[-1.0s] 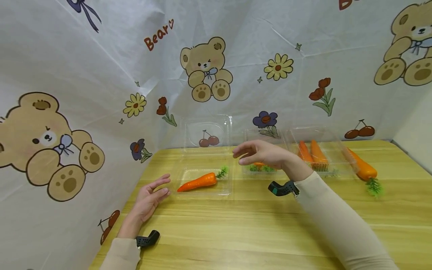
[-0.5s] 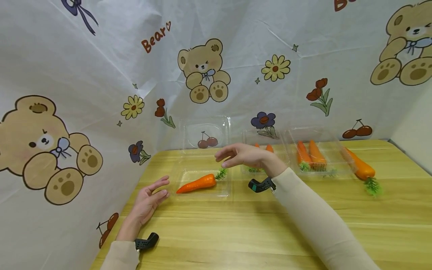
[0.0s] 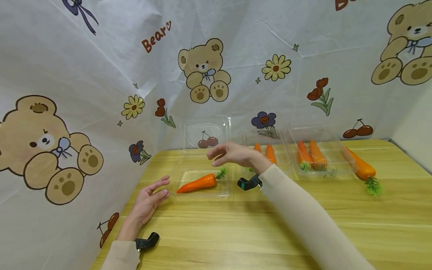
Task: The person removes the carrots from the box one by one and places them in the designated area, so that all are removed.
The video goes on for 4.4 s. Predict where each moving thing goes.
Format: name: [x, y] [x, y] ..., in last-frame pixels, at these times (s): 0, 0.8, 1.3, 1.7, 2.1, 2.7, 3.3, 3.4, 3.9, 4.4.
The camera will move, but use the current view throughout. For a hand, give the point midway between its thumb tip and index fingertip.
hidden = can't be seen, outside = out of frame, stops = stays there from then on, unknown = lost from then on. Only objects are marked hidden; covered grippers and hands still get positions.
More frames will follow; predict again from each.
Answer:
orange toy carrot: [200, 183] [200, 183] [200, 183] [199, 184] [199, 184] [199, 182] [197, 170] [198, 167] [208, 163] [220, 162]
right hand: [212, 162] [206, 171] [204, 176] [205, 182] [206, 184] [205, 182] [203, 173] [204, 170] [212, 167] [226, 167]

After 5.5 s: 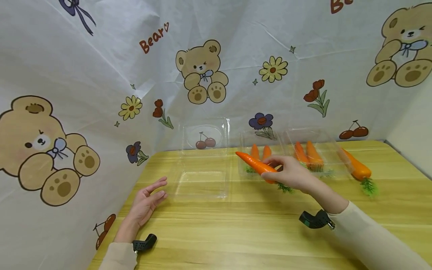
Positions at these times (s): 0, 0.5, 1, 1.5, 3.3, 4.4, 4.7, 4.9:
orange toy carrot: [259, 167] [273, 163] [287, 162] [310, 157] hidden [372, 166] stops
right hand: [264, 171] [277, 168] [292, 165] [317, 161] unknown

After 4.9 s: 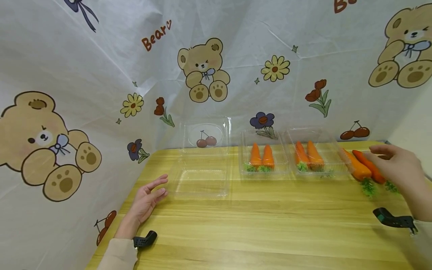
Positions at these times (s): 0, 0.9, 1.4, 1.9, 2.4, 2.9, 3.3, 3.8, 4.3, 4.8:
open clear plastic clamshell box: [203, 169] [203, 169] [203, 169] [203, 169] [203, 169] [203, 171] [201, 175] [193, 178] [185, 181] [178, 181]
left hand: [168, 186] [168, 186] [168, 186] [167, 186] [167, 186] [166, 188] [164, 192] [155, 197] [147, 200] [139, 202]
right hand: [375, 153] [315, 159] [288, 171] [265, 183] [247, 187] [234, 188] [228, 188] [219, 190] [211, 193] [202, 191]

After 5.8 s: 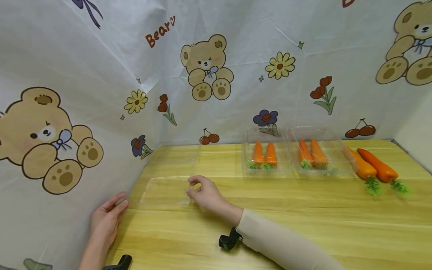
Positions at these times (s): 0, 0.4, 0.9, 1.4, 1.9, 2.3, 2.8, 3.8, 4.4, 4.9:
clear plastic box with two carrots: [265, 152] [265, 152] [265, 152] [265, 152] [265, 152] [265, 152] [265, 152] [265, 152] [263, 153] [259, 160]
left hand: [129, 196] [125, 190] [155, 175] [182, 170] [209, 170] [226, 172] [240, 170] [245, 163] [244, 165] [241, 165]
right hand: [190, 187] [190, 186] [208, 187] [235, 188] [256, 185] [265, 182] [274, 177] [272, 171] [272, 173] [274, 180]

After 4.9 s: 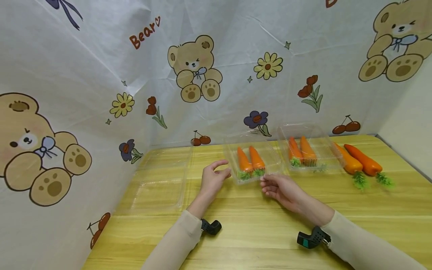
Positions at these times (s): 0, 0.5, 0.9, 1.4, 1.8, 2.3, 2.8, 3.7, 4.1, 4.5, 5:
clear plastic box with two carrots: [250, 160] [249, 164] [247, 169] [247, 172] [248, 175] [246, 177] [242, 175] stops
left hand: [233, 166] [229, 169] [223, 170] [218, 173] [216, 176] [214, 182] [211, 185] stops
right hand: [265, 179] [271, 184] [275, 187] [282, 187] [285, 186] [283, 183] [278, 176] [280, 186] [279, 195] [278, 198] [280, 195]

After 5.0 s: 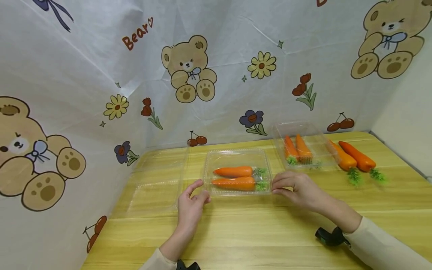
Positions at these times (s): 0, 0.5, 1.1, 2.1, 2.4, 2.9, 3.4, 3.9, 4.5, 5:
clear plastic box with two carrots: [238, 175] [238, 175] [239, 174] [239, 175] [239, 174] [239, 174] [238, 173] [237, 172] [237, 168] [237, 166]
right hand: [276, 193] [278, 192] [279, 191] [278, 189] [277, 189] [277, 188] [279, 183] [277, 168] [277, 144] [273, 129]

